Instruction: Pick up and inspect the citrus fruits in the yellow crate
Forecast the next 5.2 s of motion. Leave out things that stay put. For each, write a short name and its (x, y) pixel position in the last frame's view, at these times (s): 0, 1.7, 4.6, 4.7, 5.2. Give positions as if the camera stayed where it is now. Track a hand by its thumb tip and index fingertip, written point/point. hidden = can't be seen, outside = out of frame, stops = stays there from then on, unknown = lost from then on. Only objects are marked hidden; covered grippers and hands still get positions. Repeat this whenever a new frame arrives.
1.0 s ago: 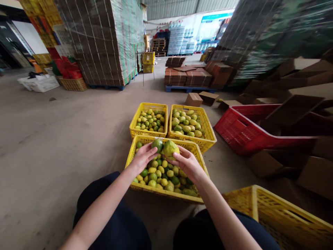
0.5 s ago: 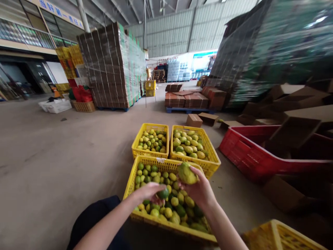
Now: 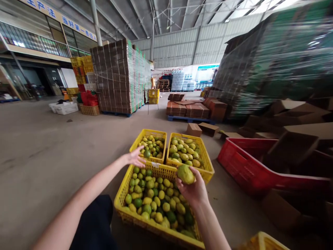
smooth yellow lemon: hidden hidden (196, 169) (196, 169) (176, 164)
left hand: (146, 152)/(146, 158) (128, 199)/(129, 194) (158, 190)/(156, 187) (154, 192)/(152, 187) (140, 158)/(147, 162)
right hand: (188, 167)/(183, 167) (173, 186)/(173, 187) (202, 162)/(194, 164) (203, 162)/(194, 163) (178, 162)/(177, 161)

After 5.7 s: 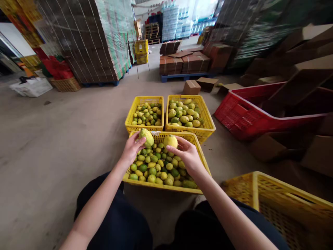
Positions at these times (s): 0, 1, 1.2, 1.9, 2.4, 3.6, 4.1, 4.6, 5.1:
smooth yellow lemon: (170, 142) (167, 144) (172, 146) (177, 152) (172, 150) (178, 150) (173, 150) (174, 149) hidden
bumpy light green lemon: (147, 138) (148, 141) (147, 143) (140, 150) (141, 149) (136, 145) (138, 146) (138, 146) (142, 145)
left hand: (146, 137)/(145, 131) (144, 137)/(147, 137) (141, 136)/(150, 136) (140, 134)/(143, 142) (140, 133)/(145, 139) (134, 133)/(140, 135) (139, 135)/(143, 138) (137, 136)/(142, 137) (142, 140)/(142, 139)
right hand: (167, 147)/(168, 137) (167, 140)/(166, 141) (172, 140)/(169, 141) (173, 141)/(173, 144) (168, 140)/(168, 144) (174, 140)/(173, 142) (168, 142)/(168, 142) (172, 140)/(166, 142) (156, 158)/(153, 157)

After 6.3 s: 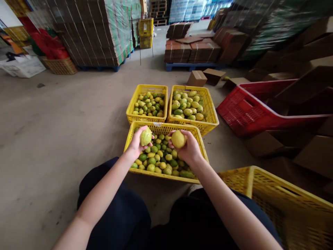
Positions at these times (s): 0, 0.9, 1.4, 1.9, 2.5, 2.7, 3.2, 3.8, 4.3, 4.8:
smooth yellow lemon: (178, 140) (179, 131) (178, 131) (178, 132) (177, 133) (177, 133) (171, 136) (169, 134) (161, 133) (150, 138)
bumpy light green lemon: (146, 137) (149, 134) (147, 134) (147, 132) (149, 132) (149, 132) (149, 140) (160, 142) (153, 145) (177, 137)
left hand: (147, 127)/(152, 133) (146, 127)/(155, 131) (143, 127)/(155, 134) (144, 124)/(151, 131) (145, 127)/(155, 130) (144, 127)/(156, 131) (150, 129)/(152, 130) (159, 134)/(164, 131) (155, 128)/(162, 127) (150, 129)/(153, 130)
right hand: (180, 129)/(172, 133) (185, 126)/(172, 130) (184, 127)/(171, 131) (183, 128)/(170, 131) (182, 129)/(170, 132) (182, 129)/(170, 132) (169, 134)/(168, 126) (158, 141)/(160, 125) (152, 153)/(149, 137) (183, 125)/(174, 128)

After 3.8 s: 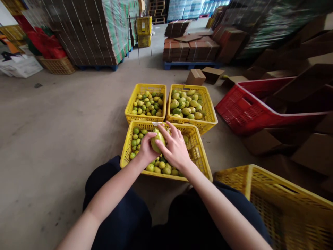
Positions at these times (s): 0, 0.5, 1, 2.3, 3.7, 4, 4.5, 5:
smooth yellow lemon: (168, 134) (159, 133) (148, 138) (150, 143) (150, 140) (147, 140) (144, 139) (144, 140)
bumpy light green lemon: (158, 142) (151, 145) (175, 137) (174, 143) (172, 142) (175, 141) (170, 141) (175, 141)
left hand: (157, 134)/(162, 131) (153, 127)/(160, 127) (148, 129)/(151, 130) (153, 132)/(155, 139) (150, 132)/(154, 132) (146, 133)/(153, 129) (144, 132)/(151, 129) (143, 133)/(149, 129)
right hand: (156, 141)/(158, 124) (150, 153)/(146, 137) (181, 125)/(172, 127) (174, 129)/(170, 135) (174, 132)/(165, 129) (176, 131)/(166, 127) (174, 132)/(168, 129) (174, 130)/(171, 130)

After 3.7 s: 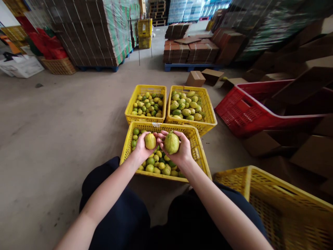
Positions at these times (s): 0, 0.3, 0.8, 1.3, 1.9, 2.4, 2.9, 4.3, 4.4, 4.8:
left hand: (150, 133)/(154, 133) (146, 133)/(153, 130) (144, 133)/(151, 129) (143, 134)/(149, 130) (144, 134)/(150, 131) (147, 128)/(151, 130) (144, 130)/(147, 131) (149, 128)/(152, 131) (149, 129)/(150, 132) (144, 131)/(149, 128)
right hand: (173, 132)/(165, 130) (176, 132)/(166, 128) (174, 133)/(168, 130) (174, 131)/(171, 131) (176, 131)/(170, 129) (173, 131)/(172, 132) (174, 131)/(169, 128) (172, 131)/(172, 133) (173, 132)/(171, 132) (171, 132)/(169, 131)

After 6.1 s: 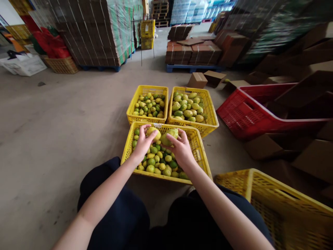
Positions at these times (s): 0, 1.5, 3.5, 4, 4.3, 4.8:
bumpy light green lemon: (170, 137) (178, 138) (188, 131) hidden hidden hidden
right hand: (169, 134)/(175, 130) (180, 132)/(175, 133) (193, 119)/(188, 121) (202, 119)/(185, 118) (200, 134)/(185, 132) (190, 143)/(176, 143)

